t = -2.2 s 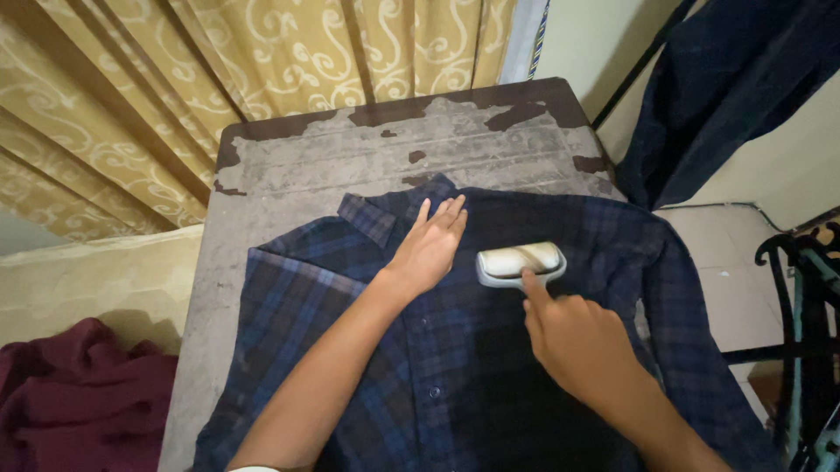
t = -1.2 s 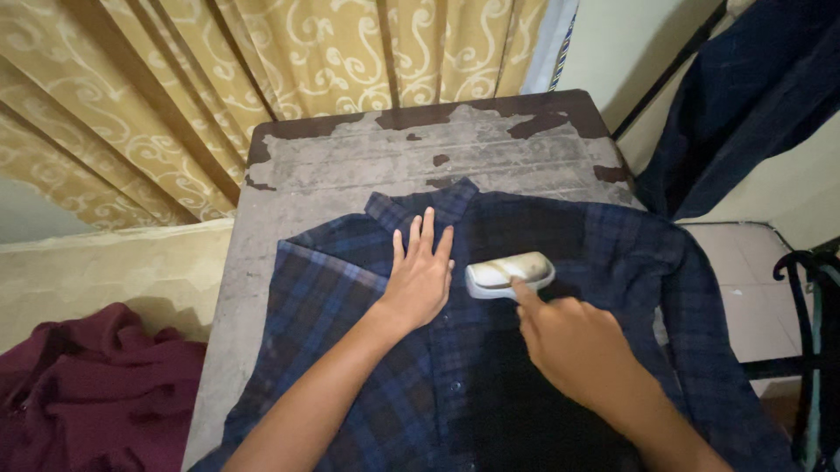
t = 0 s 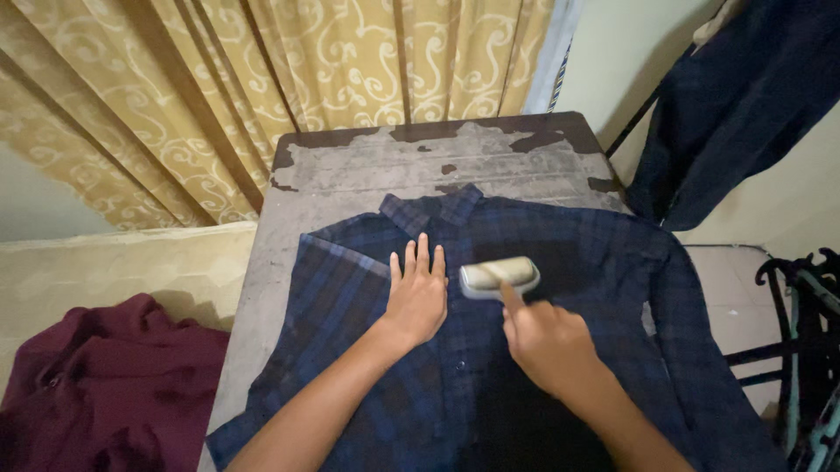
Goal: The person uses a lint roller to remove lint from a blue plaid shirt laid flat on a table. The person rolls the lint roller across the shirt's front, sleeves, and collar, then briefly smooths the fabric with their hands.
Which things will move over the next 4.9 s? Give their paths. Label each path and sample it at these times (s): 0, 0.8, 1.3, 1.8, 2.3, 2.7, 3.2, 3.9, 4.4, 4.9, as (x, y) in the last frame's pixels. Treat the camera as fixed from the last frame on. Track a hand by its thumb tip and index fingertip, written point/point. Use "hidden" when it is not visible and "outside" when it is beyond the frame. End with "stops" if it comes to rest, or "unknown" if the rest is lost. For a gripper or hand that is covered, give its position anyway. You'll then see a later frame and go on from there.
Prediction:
lint roller with pale blue handle: (500, 279) (487, 224) (401, 227) (371, 236) (369, 240) (380, 240) stops
blue plaid shirt: (479, 347) (479, 347) (479, 347) (479, 347) (479, 347) (479, 347) (487, 352) (508, 342) (479, 340) (465, 362)
left hand: (442, 283)/(436, 248) (445, 285)/(436, 250) (353, 250)/(339, 217) (340, 261)/(323, 229) (330, 253)/(318, 225) (392, 239)/(394, 210) (577, 301)/(592, 268) (622, 335)/(636, 312) (569, 347)/(582, 326) (500, 323)/(517, 311)
right hand: (501, 309)/(501, 279) (491, 263)/(498, 235) (404, 269)/(410, 236) (369, 274)/(378, 243) (380, 273)/(393, 234) (535, 260)/(552, 223) (685, 316)/(725, 301) (748, 310)/(758, 313) (590, 319)/(572, 273) (558, 430)/(593, 377)

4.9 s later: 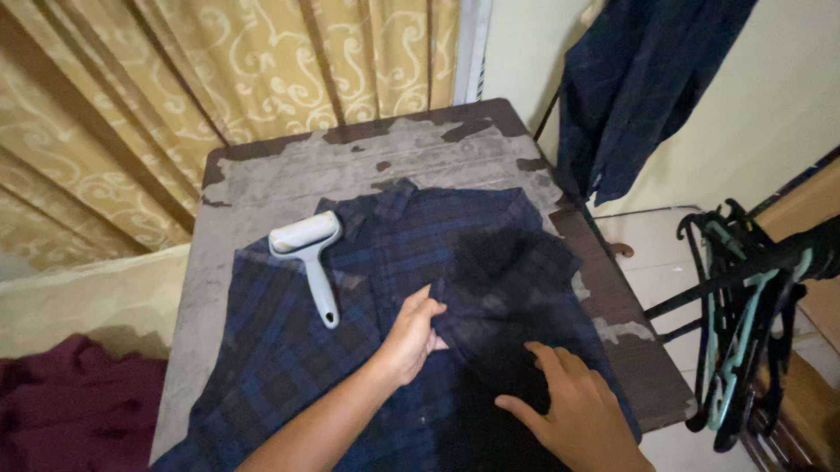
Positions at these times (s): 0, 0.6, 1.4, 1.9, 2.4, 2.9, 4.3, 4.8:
blue plaid shirt: (413, 347) (414, 354) (413, 353) (417, 351) (419, 346) (411, 352) (425, 323) (423, 318)
left hand: (442, 305)/(458, 291) (430, 315)/(430, 273) (406, 306)/(425, 283) (368, 355)/(392, 301) (324, 348)/(349, 316) (336, 378)/(355, 315) (507, 204)/(503, 191) (502, 200)/(491, 180)
right hand: (502, 399)/(532, 343) (512, 404)/(511, 373) (444, 427)/(443, 397) (312, 462)/(319, 429) outside/(304, 460) (554, 296)/(577, 263) (566, 299)/(574, 276) (566, 299)/(575, 276)

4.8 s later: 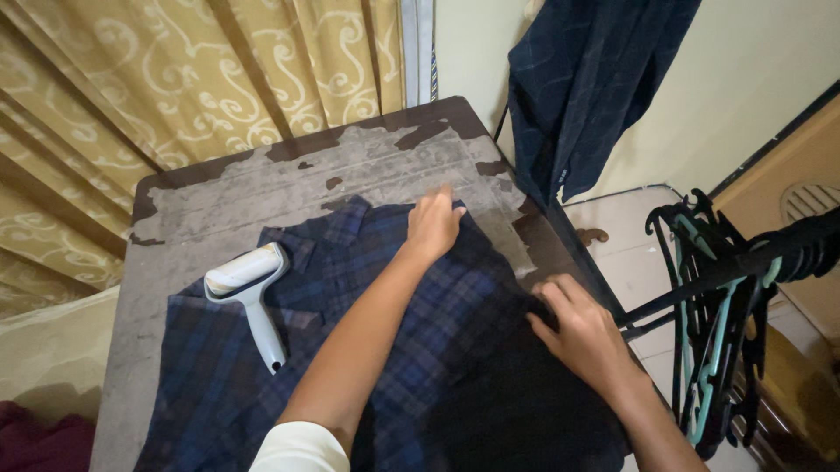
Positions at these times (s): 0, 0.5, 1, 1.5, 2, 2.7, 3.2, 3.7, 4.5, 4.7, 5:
left hand: (462, 209)/(449, 188) (450, 197)/(446, 189) (454, 197)/(447, 189) (446, 227)/(475, 213) (444, 209)/(461, 188) (486, 299)/(507, 282) (505, 320)/(520, 294) (519, 351)/(525, 293) (469, 266)/(479, 228) (475, 257)/(471, 215) (460, 230)/(454, 191)
right hand: (533, 317)/(540, 292) (541, 317)/(545, 300) (551, 319)/(559, 308) (526, 303)/(543, 289) (551, 308)/(558, 309) (543, 325)/(549, 310) (549, 295)/(553, 280) (554, 304)/(552, 282) (482, 280)/(477, 248) (467, 285)/(481, 245) (466, 288)/(492, 245)

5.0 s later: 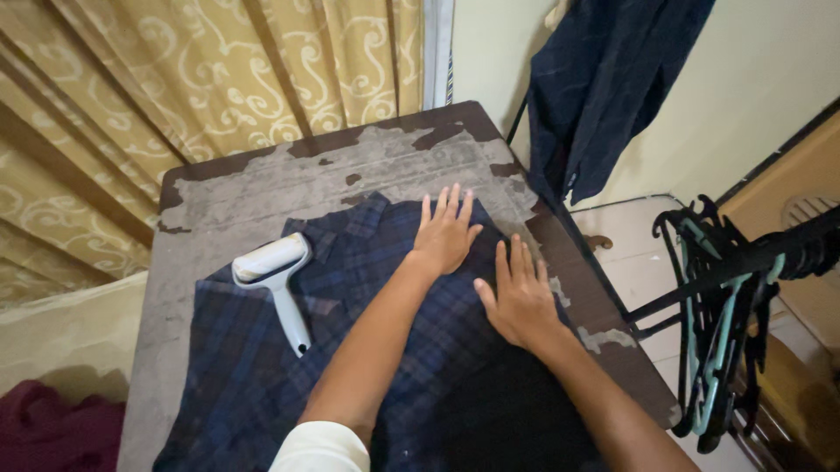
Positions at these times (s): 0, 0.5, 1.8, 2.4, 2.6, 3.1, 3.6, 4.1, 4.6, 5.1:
lint roller with pale blue handle: (273, 266) (273, 266) (273, 266) (273, 266) (273, 266) (273, 266) (273, 266) (273, 266) (269, 271) (319, 246)
blue plaid shirt: (400, 350) (400, 350) (400, 350) (392, 371) (391, 372) (382, 376) stops
left hand: (474, 229)/(469, 191) (458, 327)/(443, 277) outside/(320, 446) outside outside outside outside/(286, 426) (343, 457)/(299, 394) (345, 423)/(317, 382) (335, 407)/(305, 364)
right hand: (480, 284)/(505, 244) (455, 299)/(450, 258) (384, 386)/(367, 333) outside outside outside (332, 457)/(316, 412) (325, 366)/(322, 321) (291, 341)/(301, 291) (322, 326)/(336, 293)

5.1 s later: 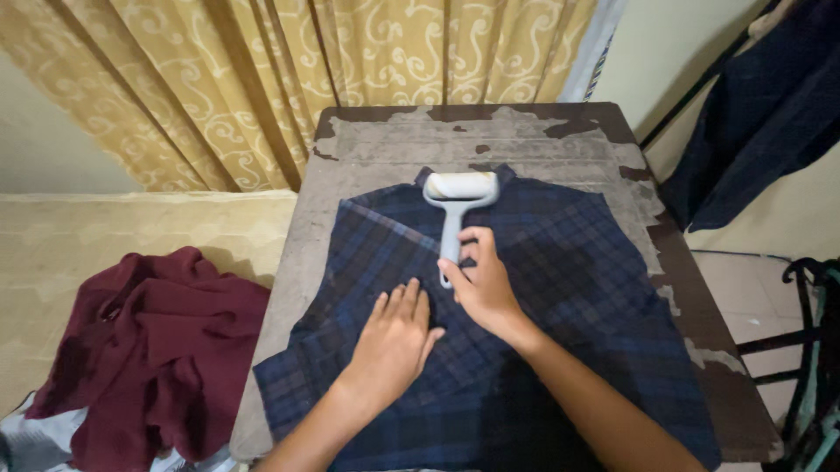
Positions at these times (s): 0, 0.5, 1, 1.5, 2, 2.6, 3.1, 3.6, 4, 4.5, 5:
lint roller with pale blue handle: (459, 195) (526, 237) (533, 233) (566, 231) (593, 197) (589, 220) (589, 220) (604, 203) (588, 217) (598, 213) (574, 234)
left hand: (442, 332)/(425, 289) (507, 331)/(507, 259) (504, 278)/(504, 230) (530, 279)/(538, 236) (569, 247)/(570, 206) (554, 256)/(564, 220) (551, 256)/(558, 219) (572, 259)/(577, 218) (548, 251)/(557, 214) (553, 261)/(565, 218) (524, 262)/(544, 229)
right hand: (444, 264)/(462, 240) (495, 293)/(509, 278) (586, 247)/(593, 216) (605, 252)/(608, 225) (613, 250)/(622, 226) (620, 249)/(625, 225) (620, 249)/(635, 221) (614, 252)/(635, 223) (620, 253)/(629, 228) stops

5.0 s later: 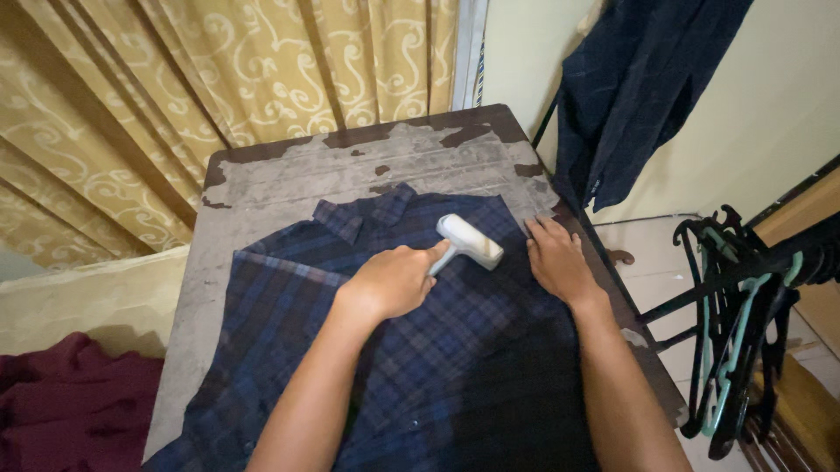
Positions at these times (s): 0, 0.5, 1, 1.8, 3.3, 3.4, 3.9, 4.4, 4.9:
lint roller with pale blue handle: (467, 244) (482, 226) (471, 239) (461, 249) (419, 285) (423, 280) (439, 264) (414, 286) (395, 303)
left hand: (429, 280)/(443, 241) (447, 275)/(457, 230) (429, 280)/(448, 239) (411, 289)/(438, 247) (369, 336)/(399, 296) (379, 329)/(406, 290) (395, 316)/(422, 277) (368, 341)/(395, 297) (356, 364)/(375, 318)
right hand: (530, 243)/(530, 220) (530, 241)/(529, 219) (523, 234)/(517, 210) (512, 246)/(500, 225) (489, 266)/(491, 229) (491, 265)/(490, 231) (491, 264)/(493, 229) (463, 286)/(434, 253) (448, 282)/(437, 252)

